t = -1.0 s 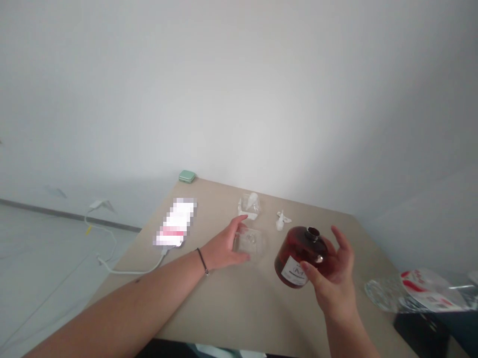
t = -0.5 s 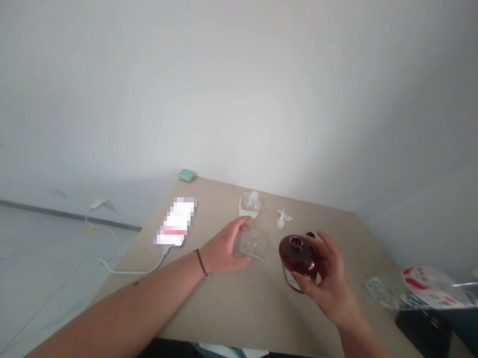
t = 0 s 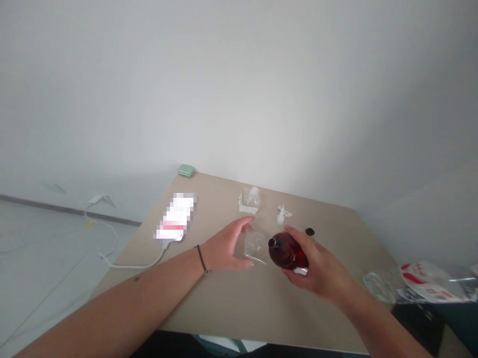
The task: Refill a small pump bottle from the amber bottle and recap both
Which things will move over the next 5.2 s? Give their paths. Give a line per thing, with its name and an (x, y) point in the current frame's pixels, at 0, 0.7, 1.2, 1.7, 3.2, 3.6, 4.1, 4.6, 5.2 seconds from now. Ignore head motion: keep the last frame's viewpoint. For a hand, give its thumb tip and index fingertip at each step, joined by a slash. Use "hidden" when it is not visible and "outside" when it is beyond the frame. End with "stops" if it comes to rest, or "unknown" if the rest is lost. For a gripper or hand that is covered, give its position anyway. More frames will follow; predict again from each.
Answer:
right hand: (288, 265)/(282, 227) (287, 260)/(271, 228) (287, 260)/(270, 229) (289, 259)/(269, 230) (290, 256)/(265, 231) stops

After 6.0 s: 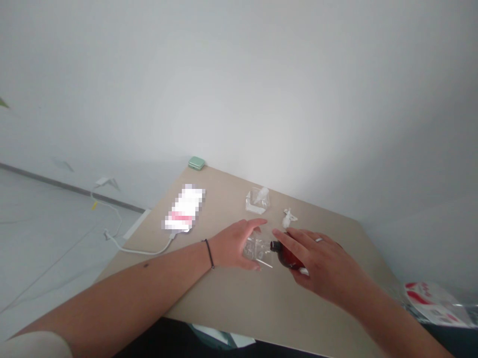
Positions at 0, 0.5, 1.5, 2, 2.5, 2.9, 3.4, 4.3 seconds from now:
right hand: (298, 261)/(272, 232) (299, 260)/(271, 232) (301, 259)/(270, 230) (300, 258)/(269, 230) (300, 258)/(269, 230) (300, 258)/(265, 229) (299, 256)/(262, 229) (296, 254)/(259, 229)

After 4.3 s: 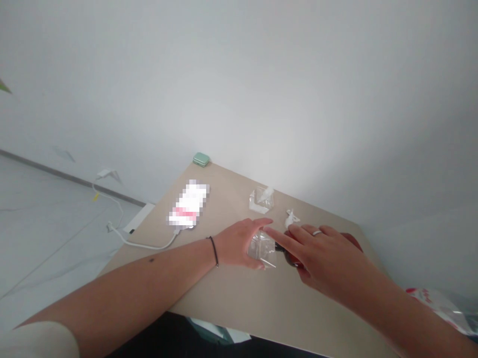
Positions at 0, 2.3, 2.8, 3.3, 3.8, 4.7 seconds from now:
amber bottle with white label: (300, 253) (316, 230) (316, 227) (316, 227) (318, 232) (298, 248)
left hand: (266, 271)/(272, 220) (259, 266)/(273, 216) (260, 265)/(275, 213) (259, 265)/(276, 213) (258, 265)/(272, 212) (259, 269)/(270, 214)
right hand: (302, 256)/(266, 229) (276, 244)/(242, 232) (272, 246)/(237, 232) (272, 247)/(239, 233) (275, 244)/(241, 231) (293, 259)/(296, 215)

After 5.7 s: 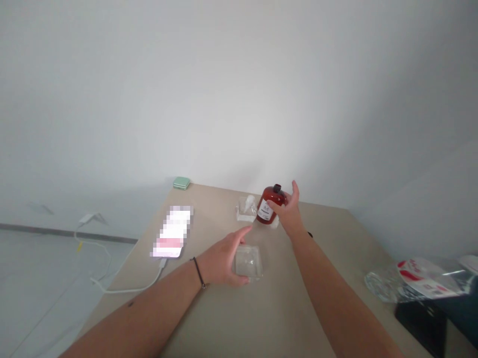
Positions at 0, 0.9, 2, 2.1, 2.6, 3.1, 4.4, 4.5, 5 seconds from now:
small clear square bottle: (249, 262) (247, 261) (246, 260) (246, 258) (246, 251) stops
crumpled white tissue: hidden (312, 251) (312, 251) (312, 251) (306, 242) (284, 237) (256, 241) stops
left hand: (247, 285)/(249, 227) (244, 281)/(247, 227) (242, 275)/(241, 225) (242, 272)/(241, 224) (244, 265)/(238, 221) (248, 266)/(240, 221) (251, 268)/(243, 219) (251, 268)/(243, 219) (251, 266)/(245, 223)
right hand: (268, 201)/(293, 182) (273, 218)/(284, 201) (309, 230)/(309, 231) (311, 228)/(310, 228) (296, 242)/(297, 238) (268, 234)/(265, 229) (256, 247)/(245, 235) stops

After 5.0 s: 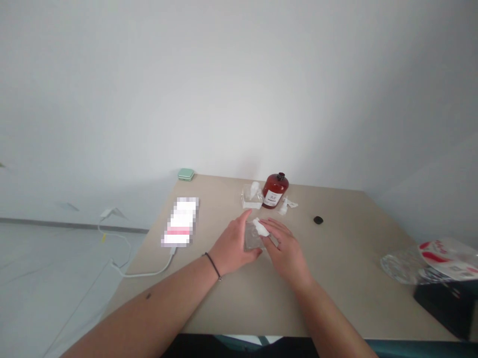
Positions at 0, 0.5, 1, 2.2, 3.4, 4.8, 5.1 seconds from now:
crumpled white tissue: (261, 228) (261, 227) (261, 228) (263, 227) (291, 229) (292, 238) (292, 238)
right hand: (263, 234)/(255, 222) (262, 233)/(256, 223) (263, 233)/(256, 224) (263, 233)/(258, 224) (295, 236)/(287, 226) (293, 221)/(283, 212) (285, 212)/(283, 204)

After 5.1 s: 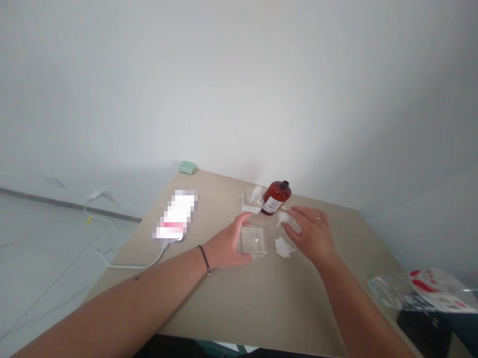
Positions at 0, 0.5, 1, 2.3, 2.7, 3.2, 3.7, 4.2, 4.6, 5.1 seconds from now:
white pump head: (285, 219) (272, 224) (258, 234) (265, 233) (267, 233) (267, 231) (265, 233) stops
left hand: (253, 260)/(250, 213) (253, 260)/(251, 212) (252, 259)/(251, 212) (254, 259)/(262, 223) stops
right hand: (284, 220)/(283, 212) (268, 229)/(265, 221) (253, 239)/(252, 230) (263, 237)/(255, 228) (263, 238)/(256, 227) (260, 238)/(255, 228) stops

